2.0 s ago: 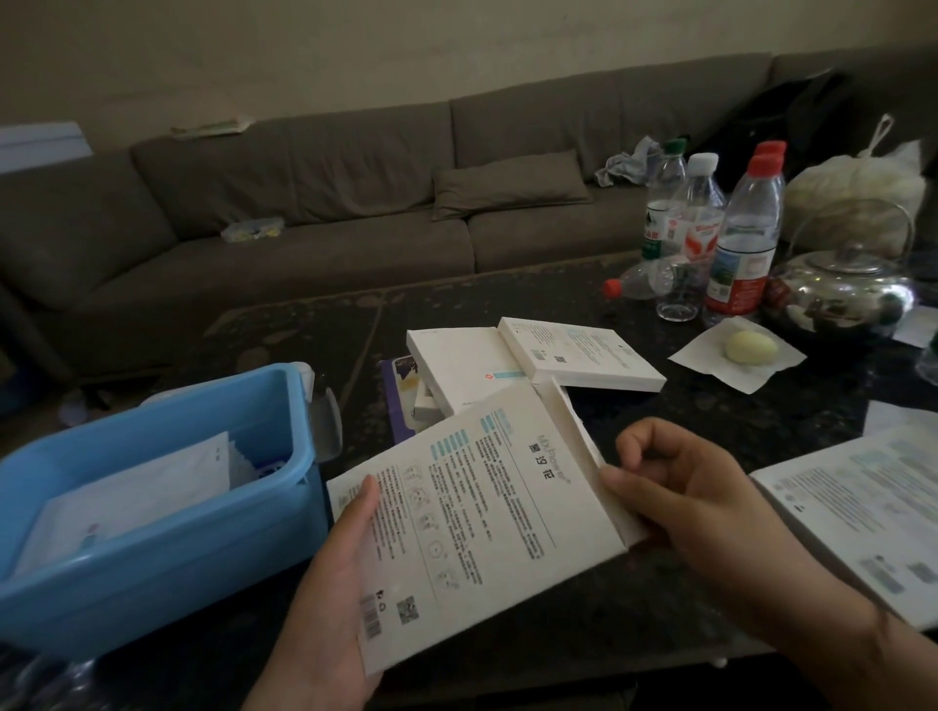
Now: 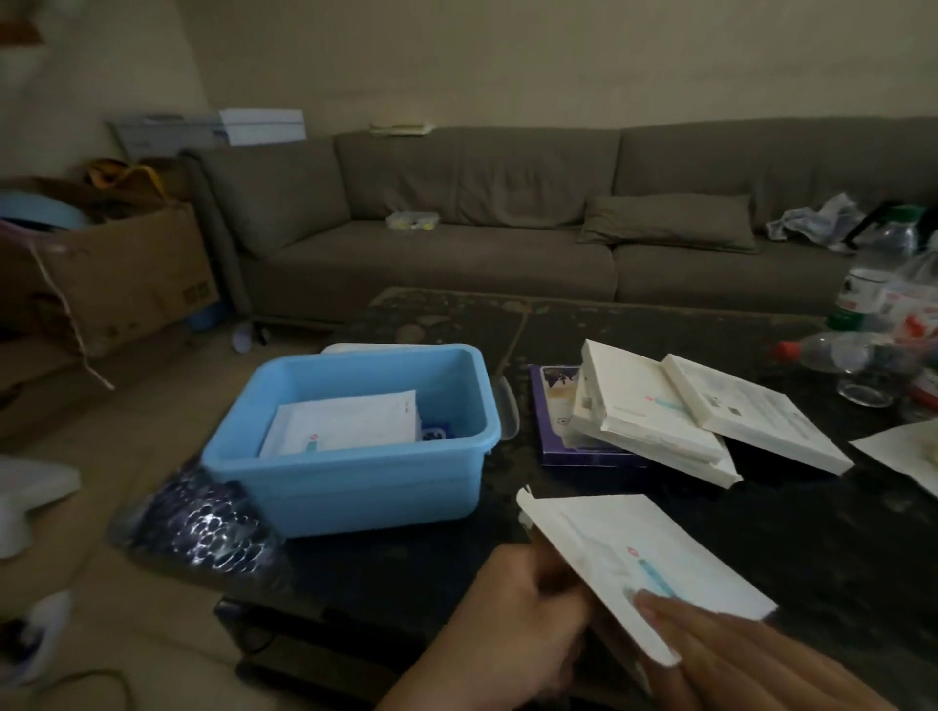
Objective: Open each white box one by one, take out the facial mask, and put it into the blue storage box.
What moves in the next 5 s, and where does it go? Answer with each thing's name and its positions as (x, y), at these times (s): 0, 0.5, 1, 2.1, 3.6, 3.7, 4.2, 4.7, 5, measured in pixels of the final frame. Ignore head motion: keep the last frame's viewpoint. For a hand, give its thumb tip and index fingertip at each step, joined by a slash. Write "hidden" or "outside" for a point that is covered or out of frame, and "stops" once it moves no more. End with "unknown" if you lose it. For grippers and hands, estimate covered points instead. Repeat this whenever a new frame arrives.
white facial mask box: hidden hidden (539, 550) (539, 550) (539, 550) (539, 550) (539, 550) (663, 574) (672, 574)

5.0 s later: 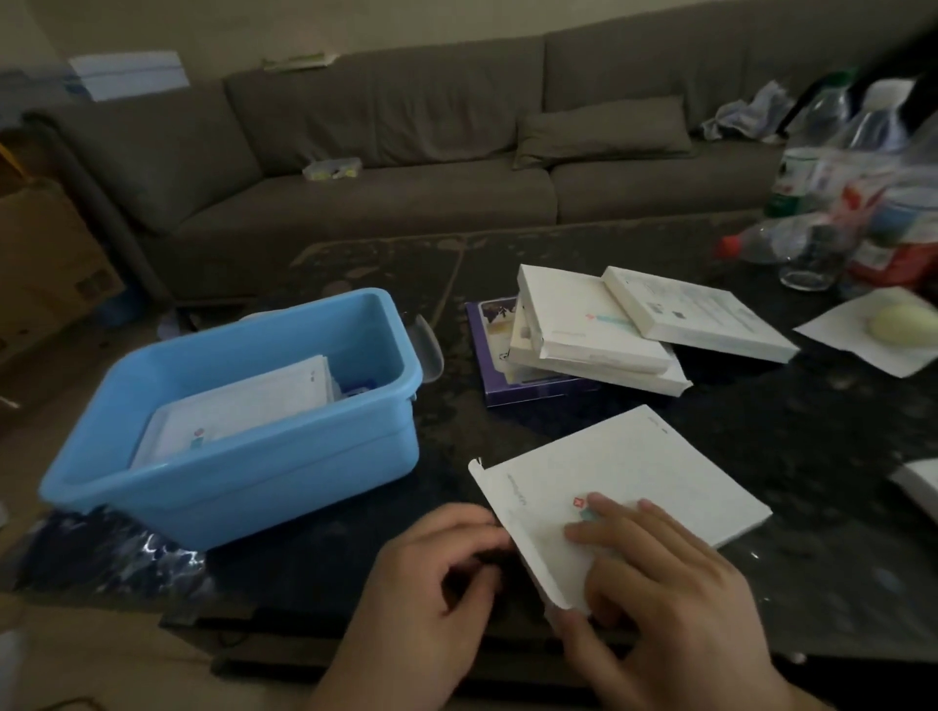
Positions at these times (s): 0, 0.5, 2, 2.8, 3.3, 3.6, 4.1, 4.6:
white facial mask box: (623, 498) (630, 498) (311, 484) stops
white facial mask sachet: hidden hidden (325, 516) (193, 319) (227, 404) (213, 415) stops
left hand: (488, 573)/(540, 568) (518, 611)/(562, 533) (179, 434)/(238, 450) (29, 397)/(78, 384) outside outside outside (438, 575)/(420, 599)
right hand: (550, 614)/(602, 631) (570, 575)/(585, 593) (417, 490)/(396, 462) (196, 298)/(204, 305) (211, 392)/(214, 393) (165, 437)/(173, 381) (138, 344)/(138, 293) (538, 651)/(590, 605)

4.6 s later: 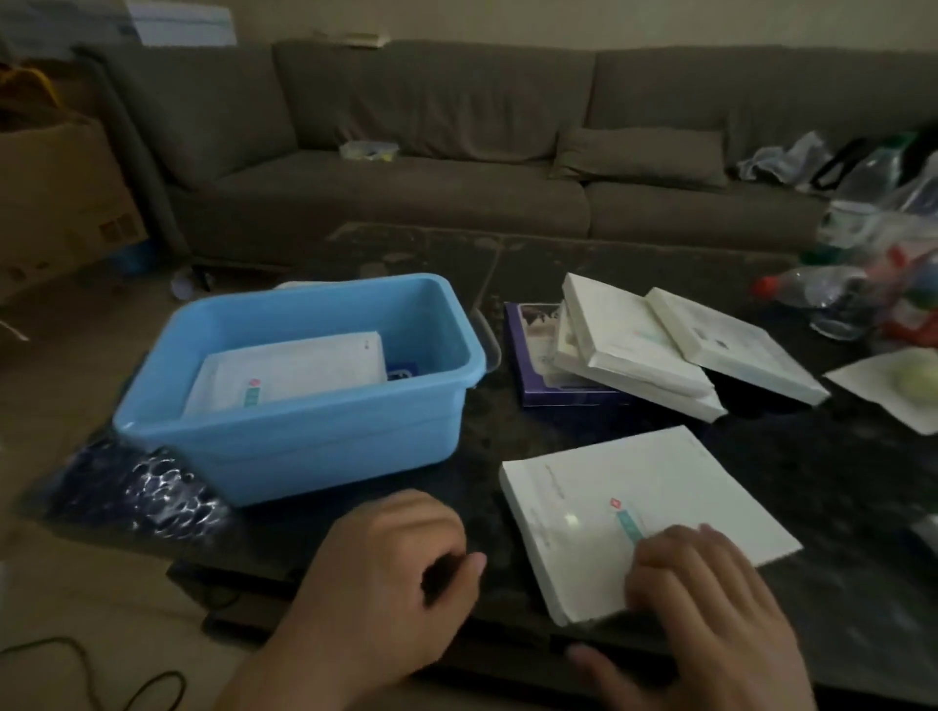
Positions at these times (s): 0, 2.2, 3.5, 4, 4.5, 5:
white facial mask sachet: hidden (414, 439) (285, 329) (306, 368) (309, 369) (287, 370)
left hand: (488, 560)/(465, 580) (338, 418)/(305, 391) (185, 304)/(176, 280) (184, 343)/(216, 325) (221, 351)/(244, 325) (504, 497)/(511, 495)
right hand: (576, 645)/(625, 609) (401, 442)/(376, 447) (347, 324)/(321, 278) (330, 363)/(344, 315) (339, 360)/(311, 309) (572, 562)/(619, 534)

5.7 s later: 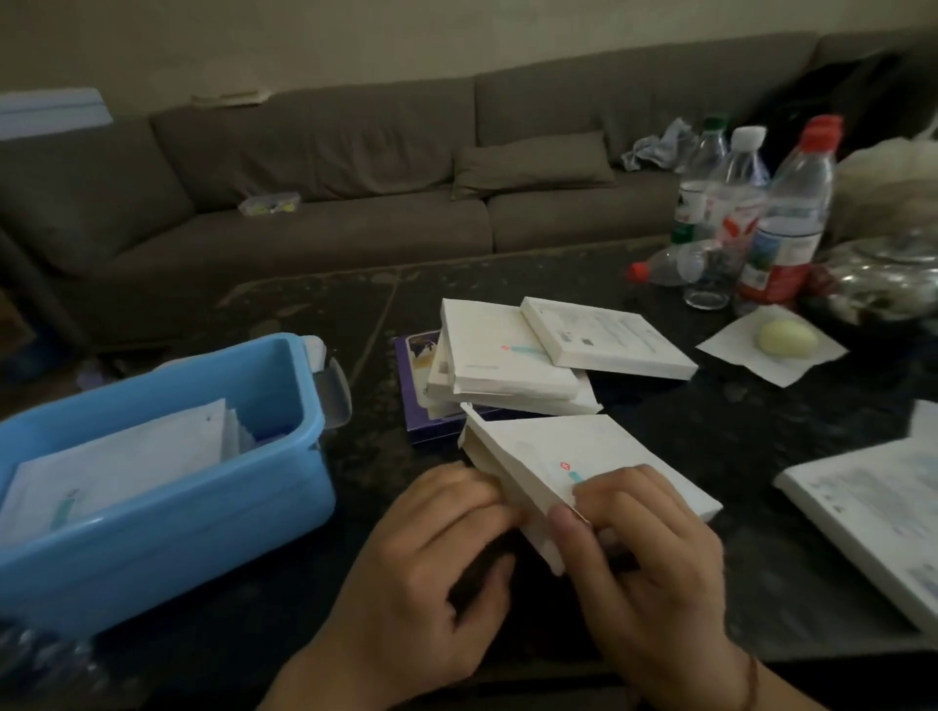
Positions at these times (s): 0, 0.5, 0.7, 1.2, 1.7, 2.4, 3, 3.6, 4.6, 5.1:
white facial mask box: (589, 472) (597, 470) (594, 475) (570, 489) (552, 495) (331, 547) stops
white facial mask sachet: hidden hidden hidden (460, 527) (275, 488) (145, 432) outside outside (83, 468) (85, 469)
left hand: (509, 551)/(533, 500) (561, 540)/(578, 517) (537, 539)/(547, 535) (353, 510)/(365, 501) (176, 434)/(123, 379) (124, 506)/(31, 490) outside outside outside/(46, 511) (6, 442)/(46, 442)
right hand: (563, 490)/(568, 523) (579, 498)/(586, 530) (587, 504)/(593, 536) (612, 511)/(606, 537) (617, 502)/(610, 524) (231, 437)/(240, 431) (42, 450)/(67, 409) outside (136, 421)/(177, 370) (209, 367)/(189, 347)

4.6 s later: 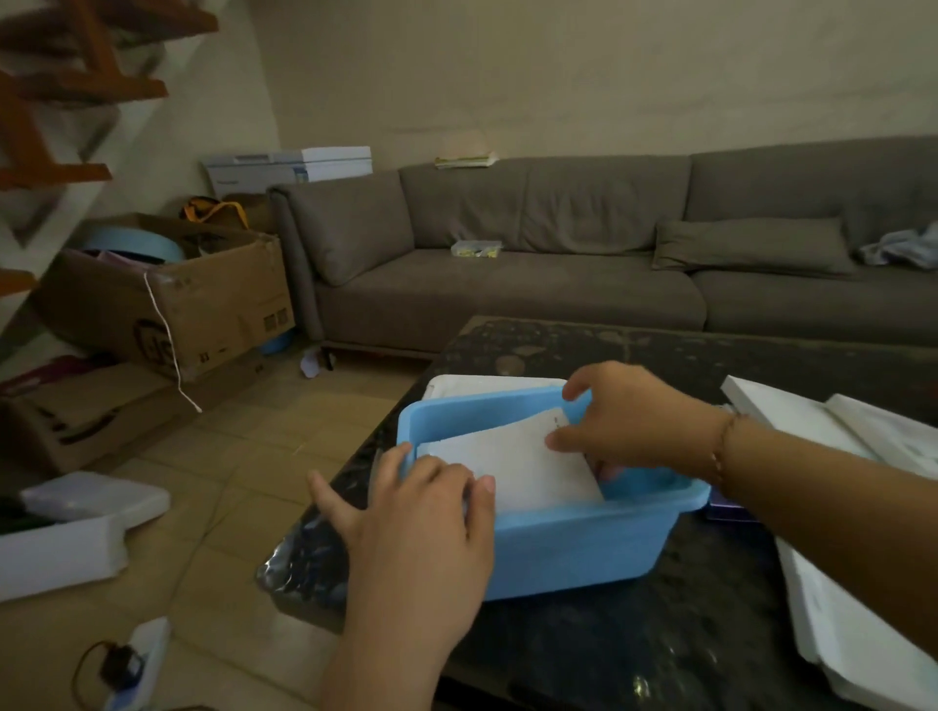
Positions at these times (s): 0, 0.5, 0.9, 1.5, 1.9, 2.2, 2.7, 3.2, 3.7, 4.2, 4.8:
white facial mask box: (857, 623) (857, 623) outside outside outside outside outside outside outside outside outside
white facial mask sachet: (510, 466) (547, 473) stops
left hand: (482, 461)/(478, 493) (549, 442)/(539, 445) (814, 558)/(802, 553) outside outside/(900, 460) outside outside outside outside outside outside
right hand: (541, 437)/(553, 399) (652, 413)/(633, 392) (909, 694)/(864, 664) outside outside outside outside outside outside outside outside

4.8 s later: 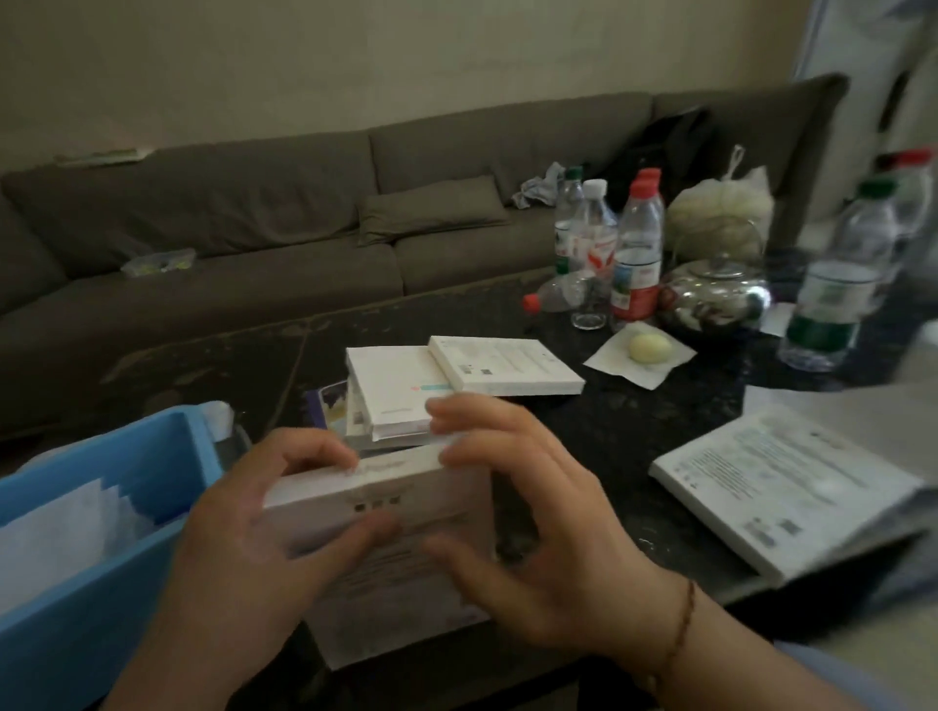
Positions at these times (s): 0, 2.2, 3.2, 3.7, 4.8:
white facial mask box: (393, 550) (567, 427) stops
white facial mask box: (784, 488) (512, 508) (332, 523) (326, 527) (328, 541)
left hand: (395, 548)/(369, 451) (540, 556)/(508, 513) (332, 526)/(319, 499) (322, 529)/(310, 505) (326, 533)/(314, 503)
right hand: (425, 539)/(422, 454) (563, 468)/(556, 457) (422, 476)/(430, 450) (433, 465)/(433, 461) (418, 473)/(419, 465)

